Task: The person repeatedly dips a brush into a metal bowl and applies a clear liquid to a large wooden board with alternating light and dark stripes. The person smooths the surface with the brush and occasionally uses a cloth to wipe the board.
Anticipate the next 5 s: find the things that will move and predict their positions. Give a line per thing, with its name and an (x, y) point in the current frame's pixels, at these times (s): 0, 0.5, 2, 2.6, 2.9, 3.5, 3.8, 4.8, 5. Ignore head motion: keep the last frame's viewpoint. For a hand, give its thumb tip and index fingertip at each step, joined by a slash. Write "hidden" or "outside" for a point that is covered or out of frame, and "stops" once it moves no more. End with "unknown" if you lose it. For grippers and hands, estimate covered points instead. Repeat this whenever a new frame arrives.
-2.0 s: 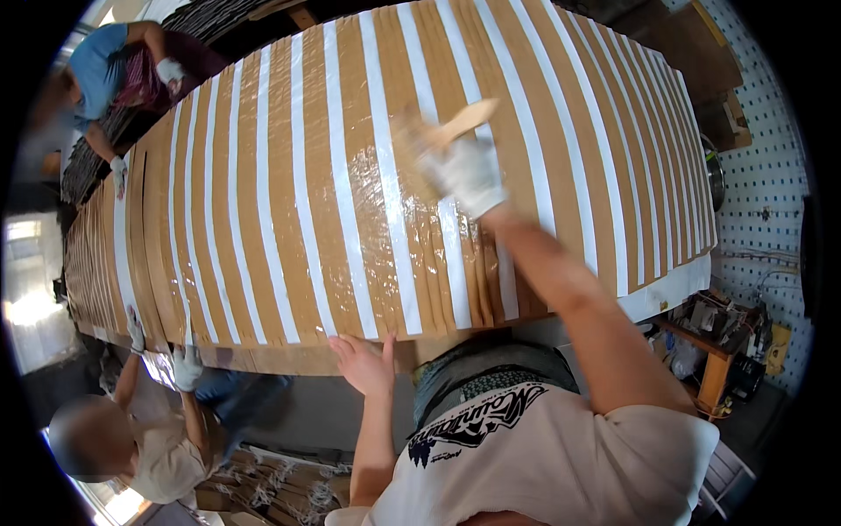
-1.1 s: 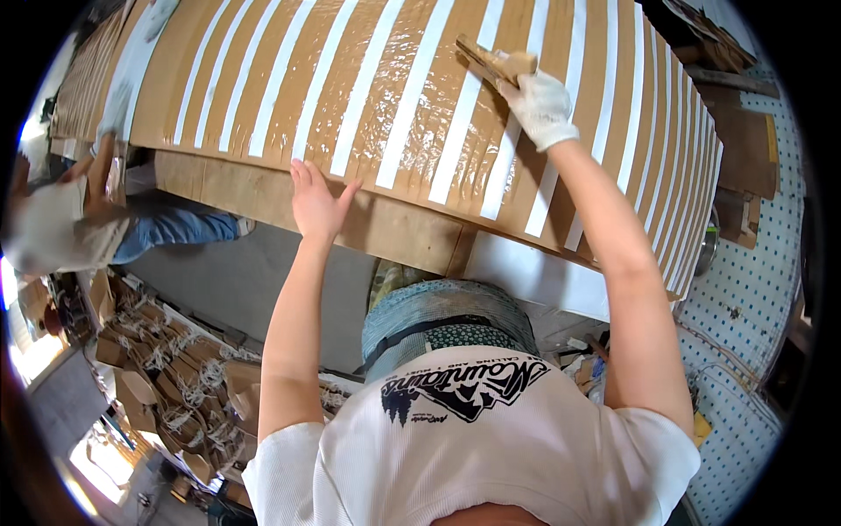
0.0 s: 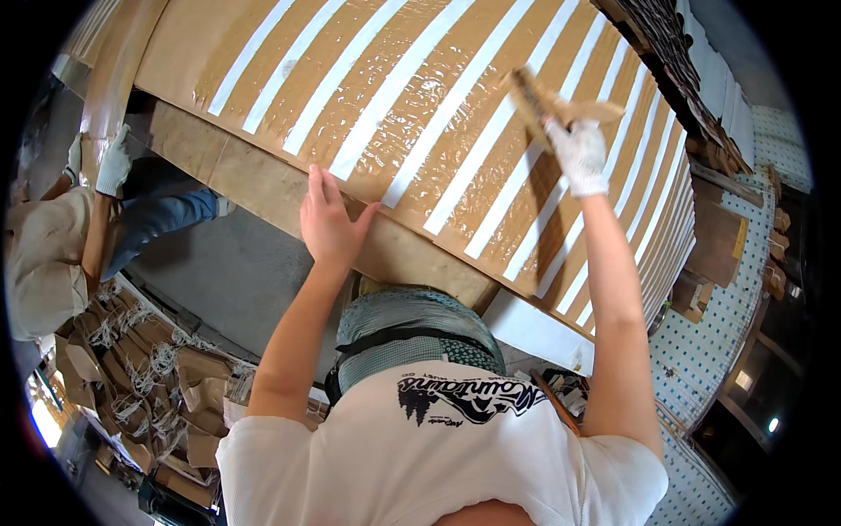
wide wooden-handled brush: (541, 105) (385, 176) (543, 393) (547, 423) (578, 401) (639, 357) (646, 314) (641, 326) (634, 337)
left hand: (373, 203)/(325, 171) (371, 209)/(323, 177) (480, 320)/(480, 319) (550, 374)/(546, 372) (606, 352)/(605, 346) (606, 327)/(621, 304) stops
right hand: (542, 121)/(566, 132) (417, 189)/(408, 169) (547, 399)/(545, 390) (550, 428)/(547, 423) (580, 414)/(577, 408) (641, 361)/(635, 360) (645, 315)/(639, 322) (647, 326)/(643, 328) (641, 334)/(638, 336)

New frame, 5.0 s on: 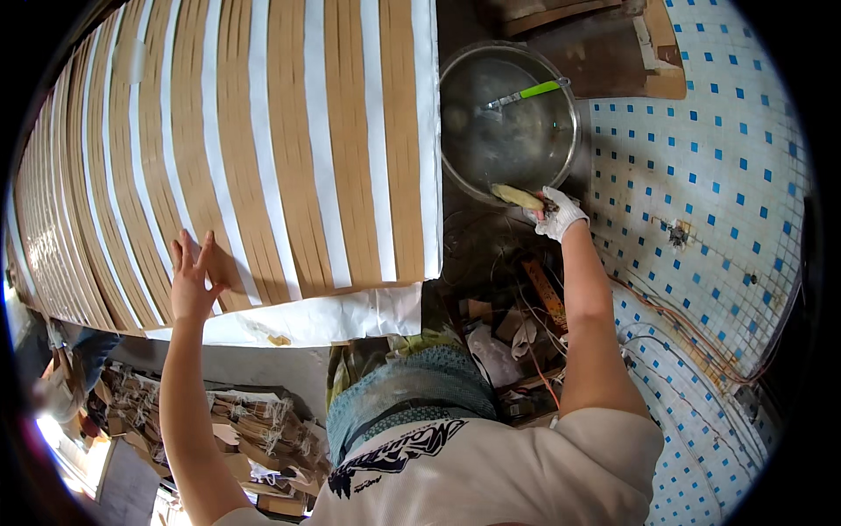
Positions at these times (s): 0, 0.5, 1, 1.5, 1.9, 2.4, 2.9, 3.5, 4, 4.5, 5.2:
wide wooden-handled brush: (524, 201) (545, 194) (215, 187) (83, 245) (74, 259) (61, 259) (52, 175) (50, 131) (65, 270) (80, 288) (92, 313)
left hand: (218, 290)/(208, 232) (247, 256)/(242, 237) (249, 422)/(252, 418) (196, 424)/(210, 424) (139, 377)/(130, 366) (111, 340)/(100, 322) (122, 344)/(111, 326) (123, 349)/(115, 330) (107, 340)/(95, 325) (99, 325)/(91, 313) (102, 313)/(95, 310)
right hand: (542, 186)/(536, 194) (577, 208)/(557, 207) (228, 179)/(218, 187) (79, 236)/(84, 244) (69, 264)/(76, 249) (58, 269)/(66, 247) (52, 183)/(57, 171) (51, 142)/(56, 128) (70, 280)/(65, 267) (85, 297)/(85, 287) (93, 315)/(89, 306)

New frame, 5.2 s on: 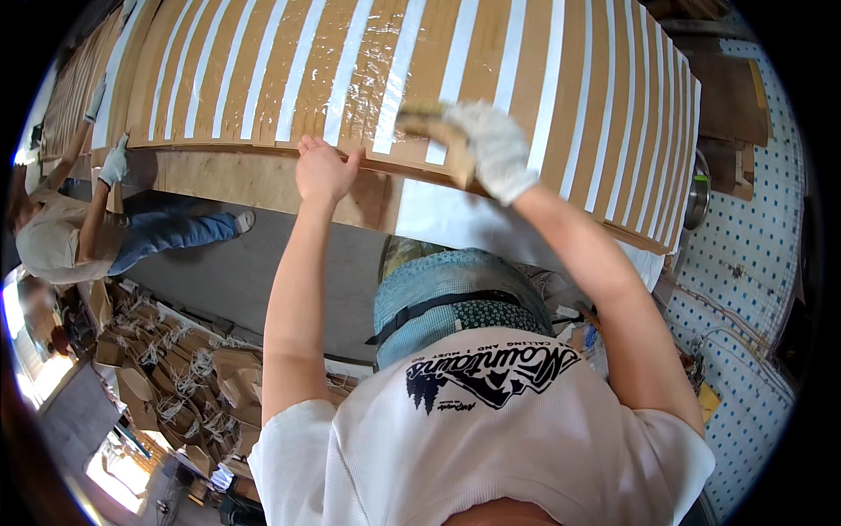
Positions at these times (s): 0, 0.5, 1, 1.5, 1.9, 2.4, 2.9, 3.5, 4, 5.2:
wide wooden-handled brush: (442, 129) (457, 150) outside outside (508, 29) (518, 97) (528, 129) outside outside (371, 23)
left hand: (355, 151)/(316, 144) (384, 157)/(327, 155) (378, 173)/(310, 153) (379, 184)/(315, 163) (374, 172)/(311, 157) (379, 156)/(309, 146) (384, 153)/(313, 138) (375, 173)/(309, 156) (375, 196)/(306, 175) (388, 177)/(321, 157)
right hand: (461, 133)/(454, 118) (485, 157)/(470, 142) outside outside (525, 36)/(520, 19) (531, 117)/(530, 114) (544, 138)/(538, 129) outside outside (411, 16)/(393, 12)

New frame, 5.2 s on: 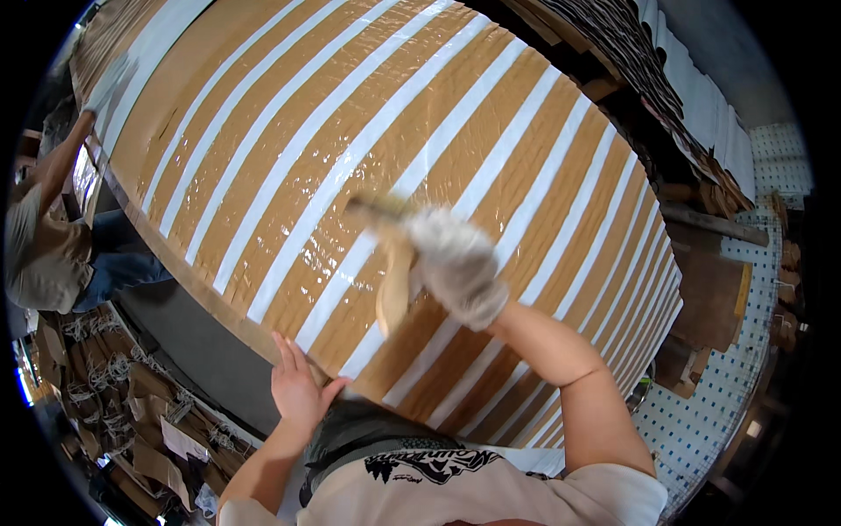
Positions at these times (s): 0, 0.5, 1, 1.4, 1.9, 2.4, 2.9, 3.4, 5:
wide wooden-handled brush: (389, 226) (413, 268) (420, 339) (357, 306) (449, 337) (458, 375) (360, 249) (387, 105) (539, 133)
left hand: (344, 383)/(288, 341) (349, 367)/(285, 324) (343, 369)/(290, 319) (274, 312)/(243, 284) (308, 332)/(247, 282) (301, 328)/(246, 287) (302, 339)/(239, 291) (296, 351)/(237, 304) (291, 342)/(241, 300)
right hand: (435, 240)/(419, 223) (445, 285)/(443, 270) (446, 356)/(444, 338) (372, 329)/(379, 300) (457, 359)/(458, 340) (474, 396)/(474, 378) (368, 273)/(403, 275) (387, 119)/(421, 126) (531, 160)/(530, 172)

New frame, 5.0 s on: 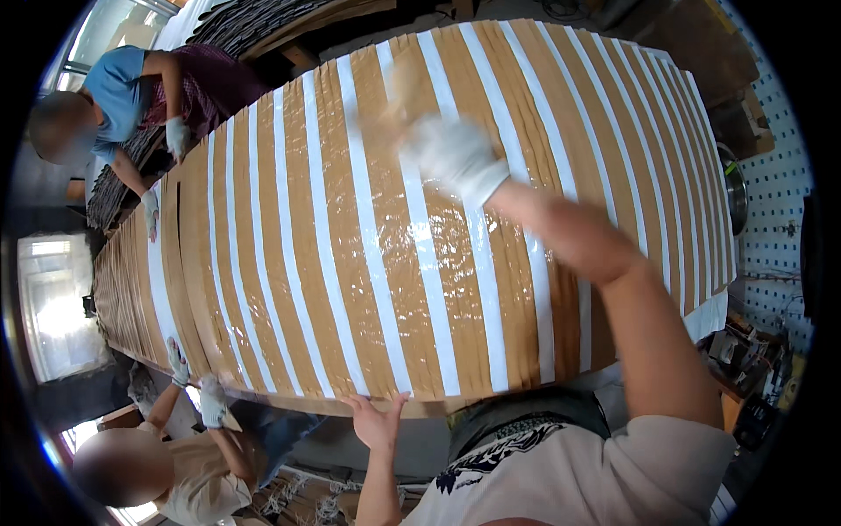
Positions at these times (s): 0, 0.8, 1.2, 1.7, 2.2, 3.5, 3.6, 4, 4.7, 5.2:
wide wooden-handled brush: (392, 121) (387, 260) (490, 205) (612, 258) (457, 324) (684, 443) (690, 435) (720, 391) (755, 299) (754, 227)
left hand: (407, 396)/(354, 394) (402, 393)/(352, 389) (394, 398)/(353, 384) (377, 402)/(350, 382) (372, 398)/(347, 380) unknown
right hand: (404, 147)/(424, 146) (410, 265)/(437, 261) (482, 236)/(505, 230) (589, 271)/(603, 272) (465, 349)/(486, 345) (672, 439)/(668, 434) (676, 438)/(671, 434) (708, 413)/(702, 412) (757, 306)/(751, 311) (761, 230)/(753, 229)

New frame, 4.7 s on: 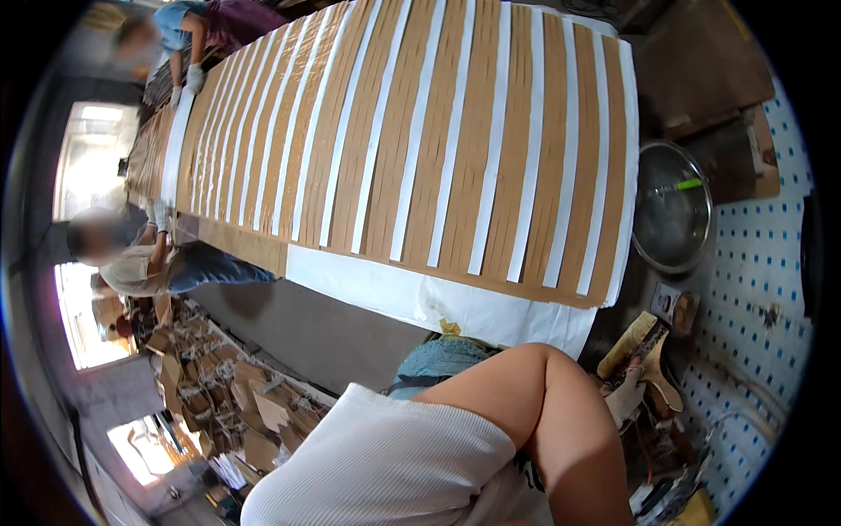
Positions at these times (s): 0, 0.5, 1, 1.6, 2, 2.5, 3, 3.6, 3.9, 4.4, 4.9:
wide wooden-handled brush: (640, 352) (695, 266) (671, 229) (663, 232) (669, 266) (685, 223) (507, 176) (330, 143) (352, 43) (356, 21) (314, 177)
right hand: (635, 362)/(631, 367) (703, 275)/(696, 271) (672, 238)/(673, 248) (670, 231)/(665, 237) (680, 250)/(677, 260) (700, 224)/(695, 227) (522, 180)/(528, 169) (339, 148)/(346, 132) (356, 49)/(372, 38) (359, 28)/(370, 17) (318, 185)/(309, 173)

